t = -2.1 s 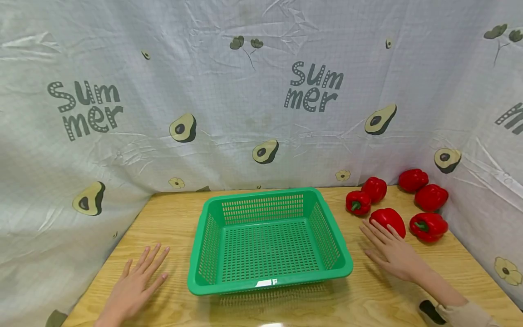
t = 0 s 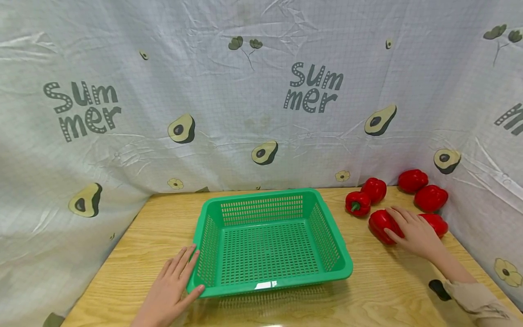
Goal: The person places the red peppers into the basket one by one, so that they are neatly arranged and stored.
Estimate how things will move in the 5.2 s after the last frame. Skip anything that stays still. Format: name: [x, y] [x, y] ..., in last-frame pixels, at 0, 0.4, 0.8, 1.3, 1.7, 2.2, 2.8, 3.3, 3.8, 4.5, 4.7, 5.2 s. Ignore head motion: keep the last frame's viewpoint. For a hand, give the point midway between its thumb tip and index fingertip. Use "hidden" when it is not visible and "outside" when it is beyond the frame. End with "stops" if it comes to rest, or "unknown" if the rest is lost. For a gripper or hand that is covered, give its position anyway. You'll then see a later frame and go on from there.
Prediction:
red bell pepper: [385, 225] [385, 226] [384, 226] [384, 229] [384, 230] [379, 223] [366, 214] [354, 204] [333, 202] [311, 201] [307, 203] [302, 208]
right hand: [383, 222] [377, 218] [374, 217] [373, 222] [376, 225] [374, 224] [363, 215] [349, 203] [328, 202] [301, 205] [296, 208] [293, 213]

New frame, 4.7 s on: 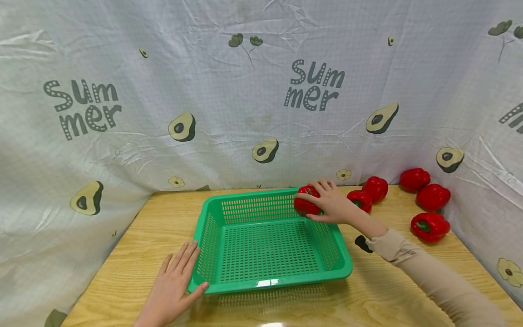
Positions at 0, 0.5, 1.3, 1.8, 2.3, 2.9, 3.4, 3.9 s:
red bell pepper: [308, 201] [303, 206] [302, 213] stops
right hand: [297, 207] [293, 212] [293, 219] [292, 217] [295, 216] [316, 216] [339, 210] [354, 205]

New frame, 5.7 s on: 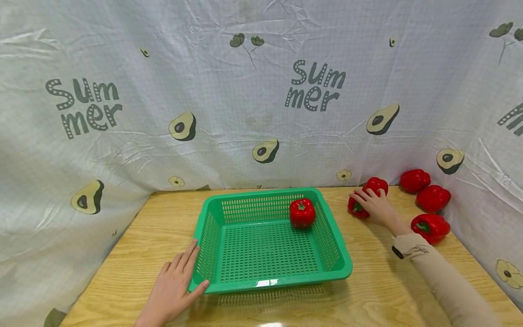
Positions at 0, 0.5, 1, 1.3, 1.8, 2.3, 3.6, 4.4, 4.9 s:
red bell pepper: [360, 205] [359, 209] [360, 213] [361, 216] [358, 218] [357, 219] [321, 223] [313, 231] [309, 236]
right hand: [351, 207] [354, 211] [355, 213] [356, 216] [353, 219] [349, 218] [310, 225] [302, 234] [300, 239]

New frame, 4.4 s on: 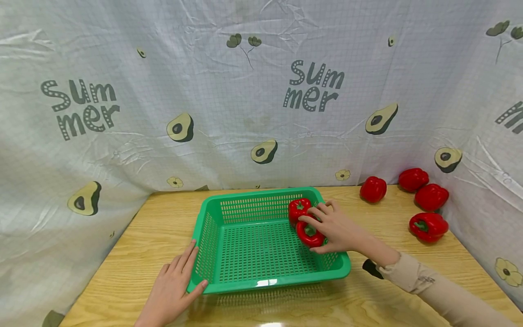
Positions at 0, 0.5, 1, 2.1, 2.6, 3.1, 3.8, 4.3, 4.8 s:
right hand: [301, 234] [298, 238] [301, 238] [320, 233] [347, 233] [379, 227] [405, 227] [415, 229] [415, 229]

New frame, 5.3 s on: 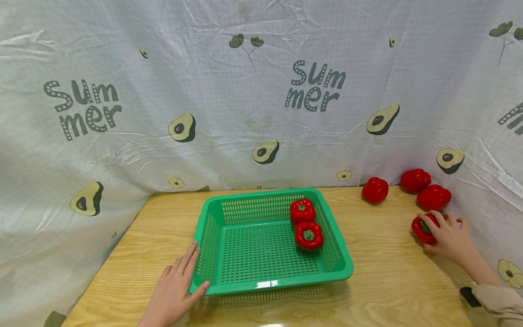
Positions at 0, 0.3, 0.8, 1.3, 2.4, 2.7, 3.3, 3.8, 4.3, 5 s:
red bell pepper: [427, 228] [425, 229] [414, 226] [394, 219] [355, 205] [340, 201] [309, 191] [288, 194] [275, 203] [276, 211]
right hand: [418, 230] [417, 231] [401, 227] [385, 220] [345, 207] [331, 203] [298, 194] [276, 194] [263, 202] [261, 213]

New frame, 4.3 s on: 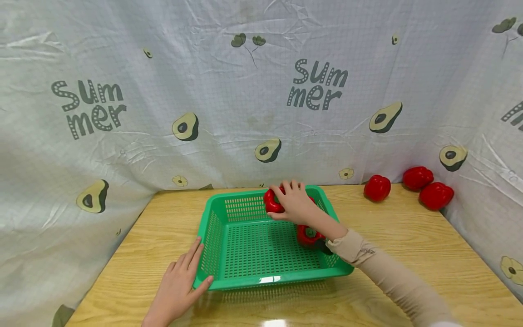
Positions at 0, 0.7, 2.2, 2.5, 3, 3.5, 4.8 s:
red bell pepper: [277, 201] [278, 208] [279, 216] stops
right hand: [266, 200] [264, 211] [268, 220] [270, 217] [291, 214] [320, 206] [371, 186]

